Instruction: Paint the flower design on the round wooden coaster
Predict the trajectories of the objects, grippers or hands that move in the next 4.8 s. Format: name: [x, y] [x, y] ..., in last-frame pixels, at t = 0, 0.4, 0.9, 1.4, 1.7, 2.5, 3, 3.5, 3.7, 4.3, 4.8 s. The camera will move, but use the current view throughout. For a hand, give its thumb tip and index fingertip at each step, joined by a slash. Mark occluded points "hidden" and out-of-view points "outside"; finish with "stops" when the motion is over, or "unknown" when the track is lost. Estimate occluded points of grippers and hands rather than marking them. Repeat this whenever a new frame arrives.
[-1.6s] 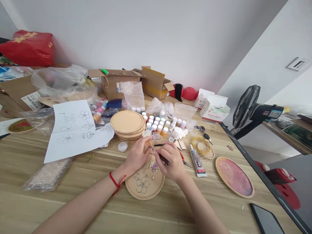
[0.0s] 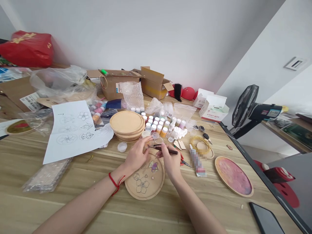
dark-handled paint spatula: [166, 150] [168, 148] [169, 149] [162, 157] [158, 161] [161, 158] [162, 159] [162, 159] [158, 162] [161, 158] [161, 159]
right hand: [162, 142]/[158, 149] [164, 141]/[161, 146] [164, 142]/[160, 146] [157, 151]/[154, 155] [153, 154]/[151, 158] [156, 152]/[154, 158] [156, 153]/[153, 159] [156, 153]/[155, 160] [154, 154]/[153, 161] [156, 152]/[153, 155] [156, 153]/[153, 157]

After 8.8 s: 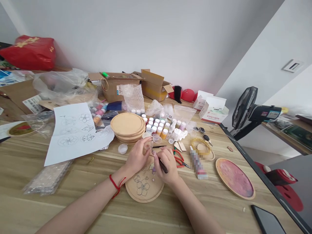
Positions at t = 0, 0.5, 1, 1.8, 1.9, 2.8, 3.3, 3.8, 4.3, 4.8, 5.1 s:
dark-handled paint spatula: [161, 164] [161, 162] [167, 152] [160, 167] [163, 163] [158, 168] [166, 155] [168, 152] [169, 153] [165, 160] [165, 163]
right hand: [156, 157]/[154, 160] [156, 155]/[155, 161] [165, 144]/[160, 151] [156, 159]/[155, 166] [158, 154]/[158, 162] [154, 160]/[152, 165] [162, 147]/[162, 158] [164, 146]/[161, 150] [165, 147]/[160, 150] [160, 154]/[156, 159] [159, 156]/[155, 158]

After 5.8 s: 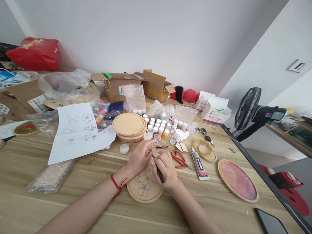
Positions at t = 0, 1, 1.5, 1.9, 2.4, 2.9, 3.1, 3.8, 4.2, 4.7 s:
dark-handled paint spatula: [158, 170] [167, 161] [167, 158] [168, 159] [169, 153] [169, 152] [174, 149] [173, 164] [166, 168] [172, 167]
right hand: [154, 163]/[150, 166] [163, 150]/[159, 159] [161, 154]/[158, 155] [162, 151]/[163, 162] [165, 145]/[163, 154] [165, 146]/[159, 149] [167, 144]/[165, 148] [168, 162]/[164, 159] [161, 168]/[161, 163] [167, 167]/[164, 160]

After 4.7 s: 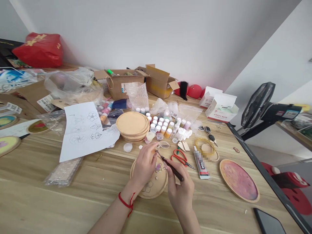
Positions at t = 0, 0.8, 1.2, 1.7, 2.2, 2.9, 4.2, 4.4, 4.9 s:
right hand: [168, 169]/[165, 162] [165, 169]/[162, 166] [168, 168]/[164, 168] [167, 168]/[163, 164] [167, 166]/[165, 161] [165, 168]/[161, 164] stops

